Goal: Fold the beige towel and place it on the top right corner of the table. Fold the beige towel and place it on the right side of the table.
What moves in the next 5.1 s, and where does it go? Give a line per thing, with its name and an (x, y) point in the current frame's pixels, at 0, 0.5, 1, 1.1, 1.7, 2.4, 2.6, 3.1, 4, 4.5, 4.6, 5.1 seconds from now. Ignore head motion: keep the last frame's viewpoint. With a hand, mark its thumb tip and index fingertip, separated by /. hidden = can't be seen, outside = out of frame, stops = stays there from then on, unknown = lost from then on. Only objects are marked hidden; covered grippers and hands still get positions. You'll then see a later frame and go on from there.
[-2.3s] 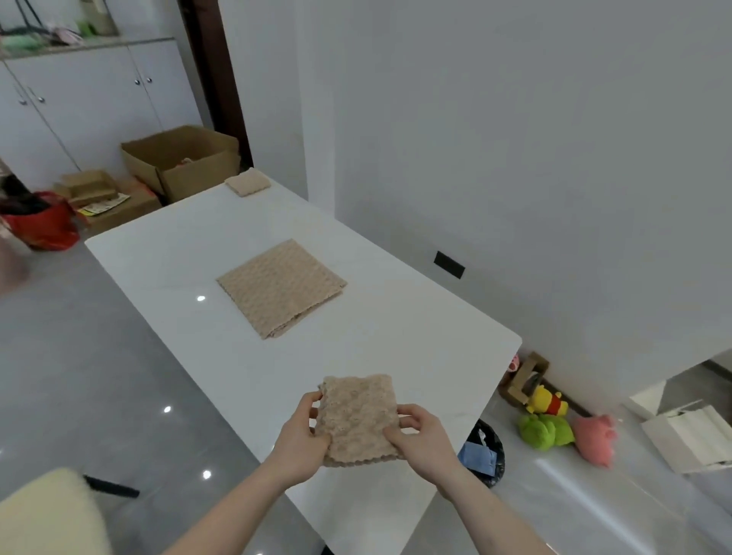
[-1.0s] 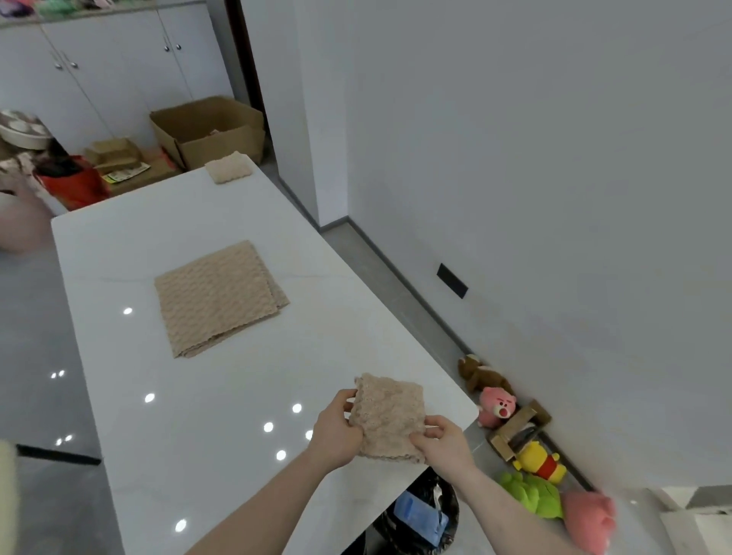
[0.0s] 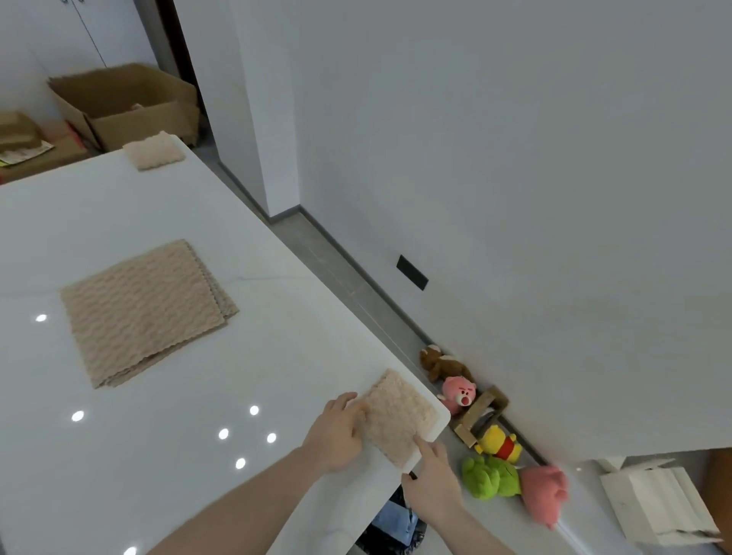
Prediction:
left hand: (352, 428)/(367, 405) outside/(288, 538) outside outside outside outside outside outside outside (45, 302)/(81, 280) (63, 320)/(95, 292) (62, 318)/(94, 302)
right hand: (406, 473)/(412, 433) (351, 548)/(360, 490) outside outside outside outside outside outside outside (60, 347)/(94, 326) (69, 349)/(108, 330) (71, 347)/(104, 328)

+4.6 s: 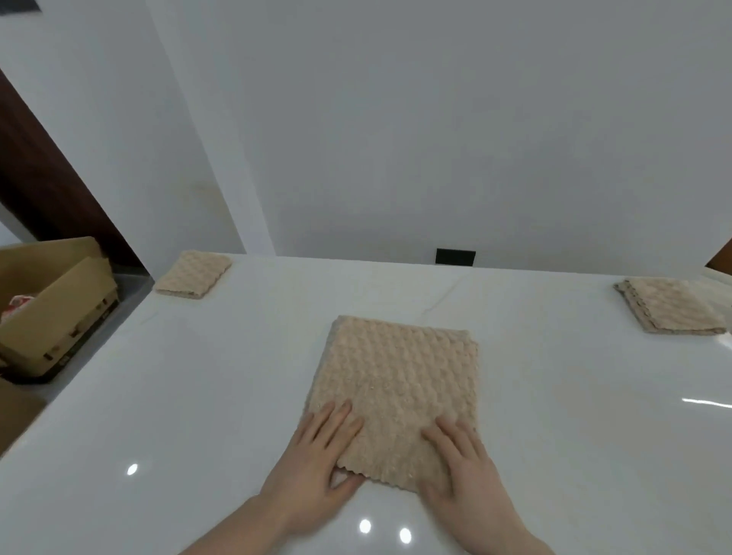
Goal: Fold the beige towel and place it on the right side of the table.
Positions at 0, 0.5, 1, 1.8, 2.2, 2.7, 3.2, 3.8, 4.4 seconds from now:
beige towel: (395, 398) (393, 405) (394, 396) (386, 415) outside (415, 540) (415, 489) (411, 494) (407, 524)
left hand: (365, 467)/(361, 409) (354, 469)/(357, 427) (318, 458)/(333, 446) (263, 433)/(280, 421) outside (310, 510)/(299, 520) (333, 437)/(336, 453) (330, 436)/(334, 444) (298, 495)/(304, 493)
right hand: (415, 486)/(420, 432) (406, 488)/(418, 433) (443, 476)/(433, 476) (498, 471)/(480, 466) outside (517, 522)/(515, 532) (501, 460)/(499, 468) (492, 467)/(486, 466) (516, 539)/(502, 540)

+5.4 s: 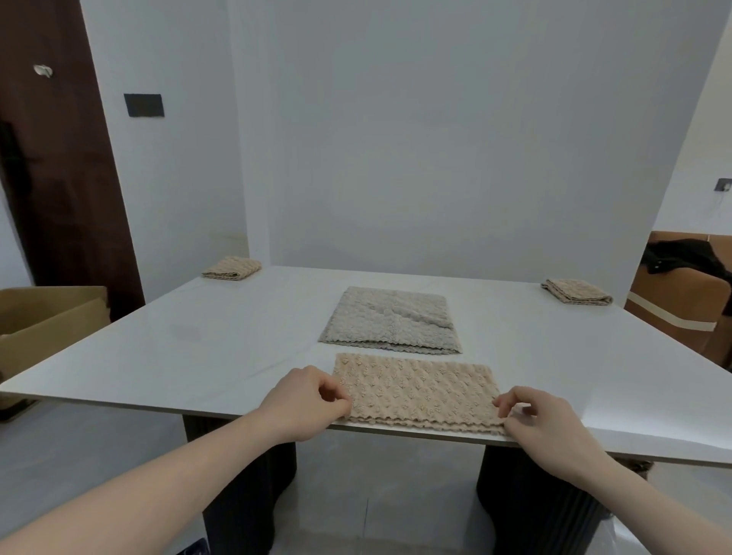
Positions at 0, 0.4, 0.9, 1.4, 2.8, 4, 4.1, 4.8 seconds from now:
beige towel: (419, 392) (422, 389) (422, 389) (422, 389) (410, 373) (373, 371) stops
left hand: (349, 407)/(352, 411) (395, 375)/(394, 360) (418, 381)/(411, 353) (414, 377)/(406, 350) (341, 356)/(338, 341) (351, 363)/(348, 370) (346, 358)/(343, 368) (360, 376)/(361, 344)
right hand: (513, 429)/(503, 421) (474, 370)/(468, 350) (439, 370)/(450, 348) (438, 370)/(448, 348) (453, 329)/(459, 332) (402, 351)/(400, 348) (401, 354)/(398, 346) (385, 374)/(388, 350)

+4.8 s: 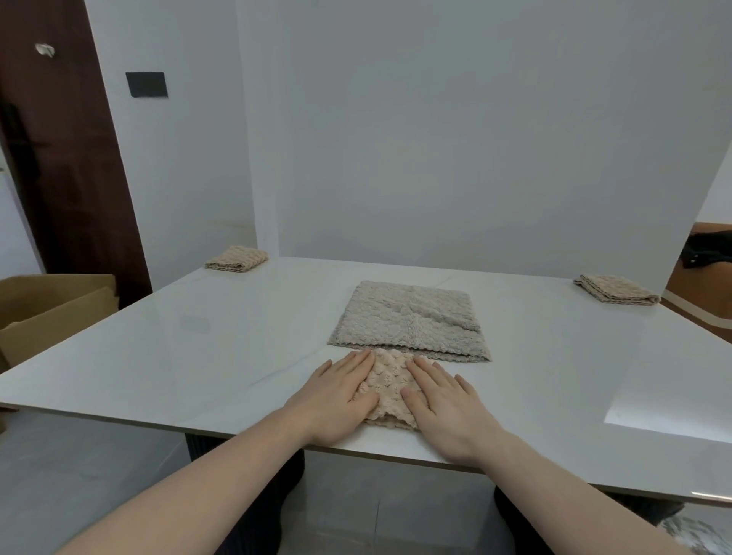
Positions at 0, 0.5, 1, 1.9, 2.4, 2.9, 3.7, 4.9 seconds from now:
beige towel: (389, 388) (389, 388) (389, 388) (397, 376) (434, 329) (529, 258) (698, 268) outside
left hand: (376, 388)/(377, 350) (372, 389)/(370, 351) (369, 380)/(348, 349) (373, 380)/(367, 366) (406, 329)/(387, 319) (497, 257)/(480, 277) (646, 277)/(642, 292) outside
right hand: (405, 387)/(408, 357) (402, 390)/(403, 357) (408, 391)/(431, 358) (417, 400)/(429, 354) (471, 349)/(472, 347) (578, 264)/(564, 257) outside/(717, 250) outside

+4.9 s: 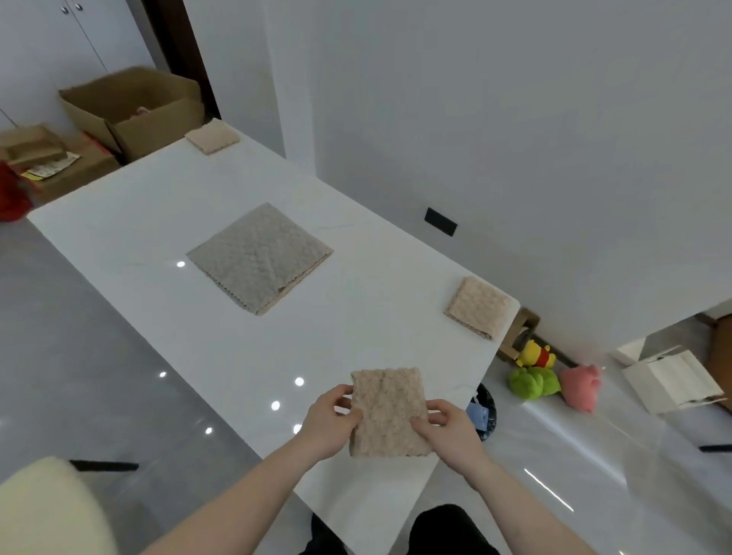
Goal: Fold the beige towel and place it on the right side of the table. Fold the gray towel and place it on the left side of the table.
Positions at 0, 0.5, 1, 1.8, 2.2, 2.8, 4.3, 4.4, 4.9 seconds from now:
beige towel: (389, 412) (427, 391) (450, 371) (444, 376) stops
left hand: (360, 409)/(365, 393) (408, 398)/(403, 373) (440, 368)/(422, 356) (429, 409)/(422, 382) (359, 422)/(366, 391) (258, 472)/(271, 436) (125, 273)/(146, 261) (137, 264)/(159, 254) (198, 265)/(211, 254)
right hand: (411, 419)/(415, 411) (448, 395)/(452, 388) (470, 374)/(471, 368) (486, 375)/(474, 354) (431, 387)/(416, 360) (358, 424)/(344, 398) (181, 292)/(192, 272) (186, 290)/(197, 270) (227, 297)/(242, 289)

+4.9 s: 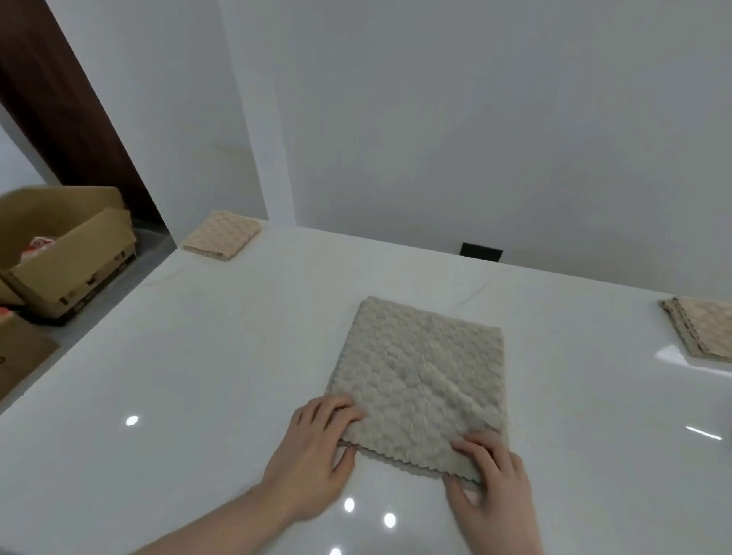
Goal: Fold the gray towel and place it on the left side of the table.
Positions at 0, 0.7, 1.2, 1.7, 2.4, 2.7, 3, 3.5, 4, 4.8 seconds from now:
gray towel: (420, 385) (418, 383) (417, 385) (424, 384) outside outside outside (421, 502) outside outside
left hand: (352, 447)/(362, 417) (347, 441)/(359, 430) (333, 436)/(343, 438) (343, 415)/(352, 422) outside outside (334, 475)/(334, 481) (355, 417)/(356, 421) (337, 516)/(334, 527) outside
right hand: (446, 487)/(449, 456) (448, 478)/(452, 451) (467, 476)/(460, 473) (494, 468)/(486, 460) outside outside (569, 554)/(551, 550) (540, 469)/(524, 463) outside outside

